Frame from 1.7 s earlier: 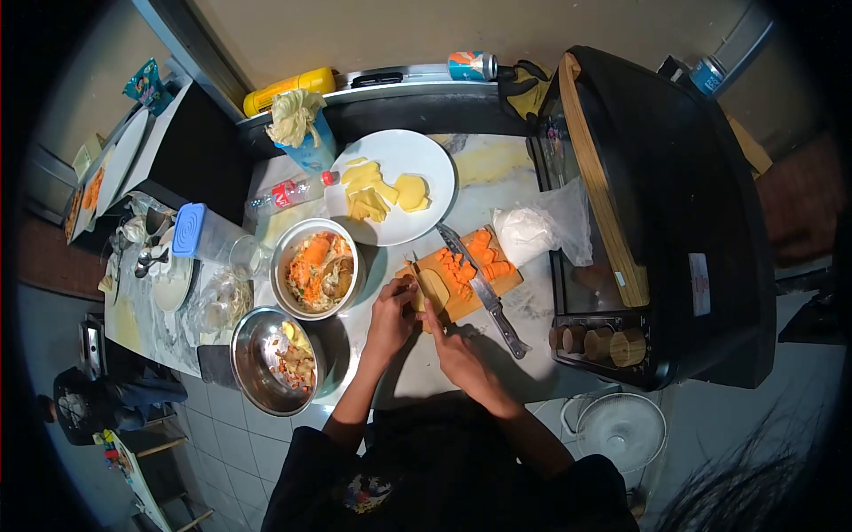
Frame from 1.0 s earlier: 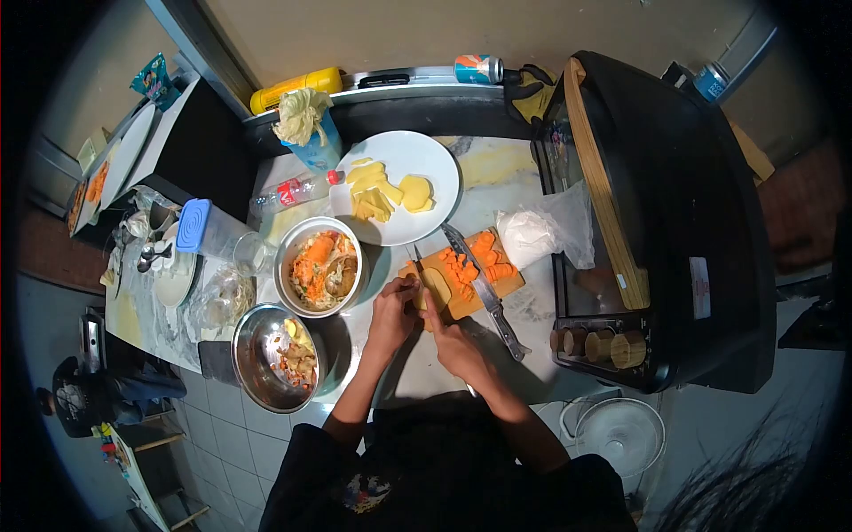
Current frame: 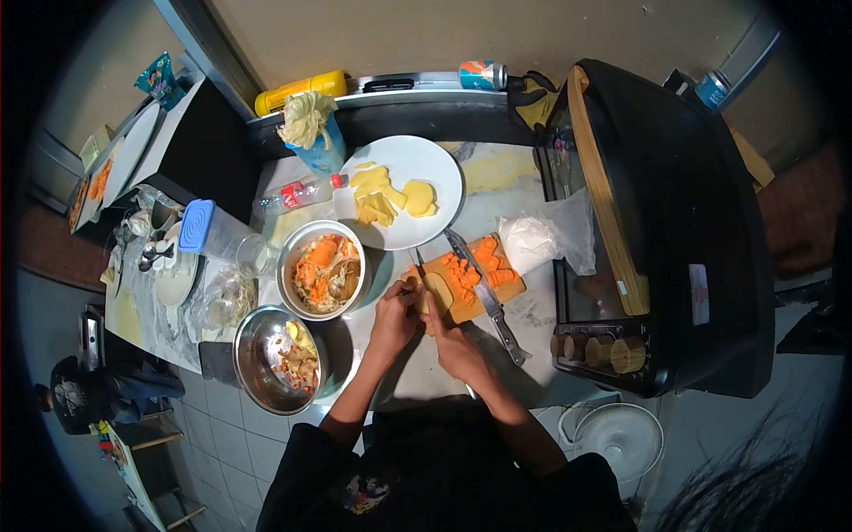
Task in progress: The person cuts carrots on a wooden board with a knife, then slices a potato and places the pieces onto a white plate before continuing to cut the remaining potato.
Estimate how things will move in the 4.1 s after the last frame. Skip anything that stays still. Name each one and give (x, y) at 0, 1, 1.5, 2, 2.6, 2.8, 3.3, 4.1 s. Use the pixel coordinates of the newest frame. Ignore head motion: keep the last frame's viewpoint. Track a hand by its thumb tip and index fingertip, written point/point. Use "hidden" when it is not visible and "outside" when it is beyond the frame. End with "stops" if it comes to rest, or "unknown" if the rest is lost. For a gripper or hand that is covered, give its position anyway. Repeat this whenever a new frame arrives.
kitchen knife with light handle: (429, 295) (436, 313) (431, 299) (470, 319) (469, 316) (468, 322) (451, 325) (444, 323)
right hand: (446, 344)/(433, 295) (457, 365)/(442, 315) (450, 353)/(436, 302) (478, 362)/(483, 326) (476, 359)/(479, 348) (474, 358)/(479, 348) (462, 364)/(467, 354) (456, 363)/(461, 349)

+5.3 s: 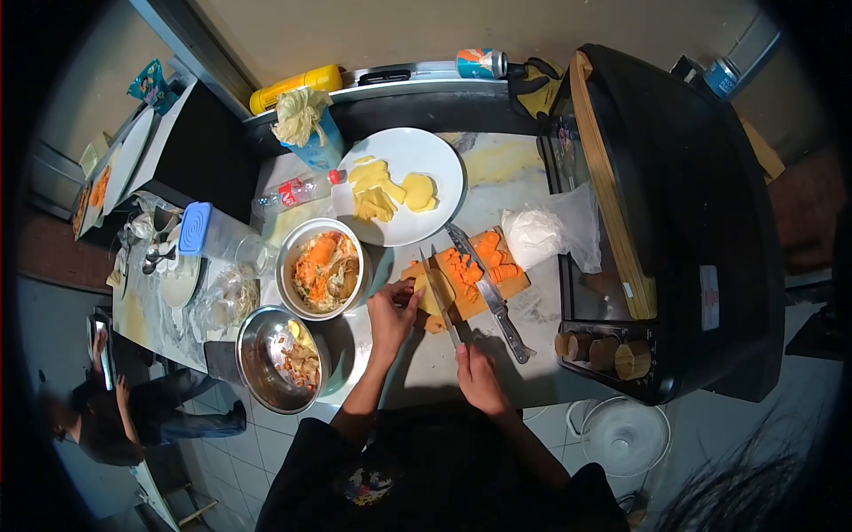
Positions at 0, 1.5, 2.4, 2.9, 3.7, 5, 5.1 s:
right hand: (457, 349)/(459, 355) (437, 349)/(453, 352) (442, 348)/(455, 353) (438, 339)/(451, 344) (439, 343)/(452, 348) stops

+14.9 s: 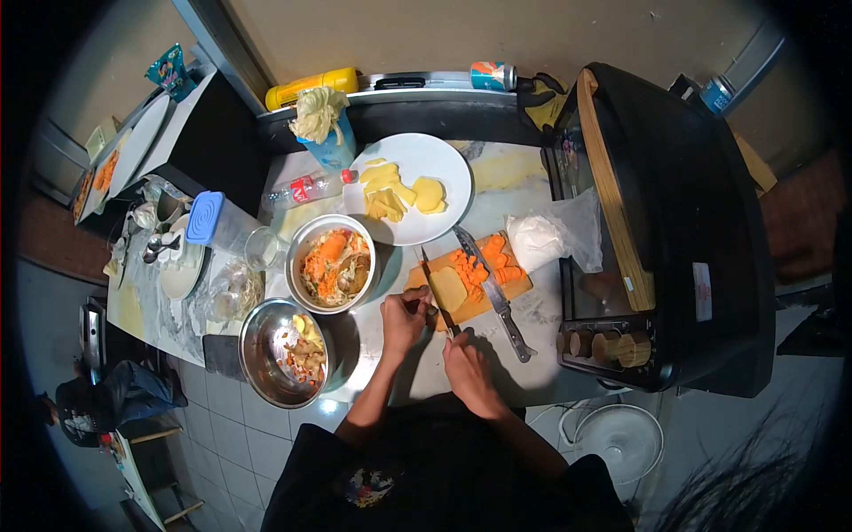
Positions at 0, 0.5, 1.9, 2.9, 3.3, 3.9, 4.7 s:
kitchen knife with light handle: (438, 310) (474, 300) (484, 308) stops
left hand: (425, 297)/(425, 290) (427, 291)/(423, 283) (468, 295)/(440, 260) (464, 300)/(441, 264) (464, 299)/(438, 264) (464, 294)/(441, 266) (455, 286)/(448, 275)
right hand: (447, 341)/(459, 347) (478, 338)/(485, 341) (491, 344)/(495, 347) stops

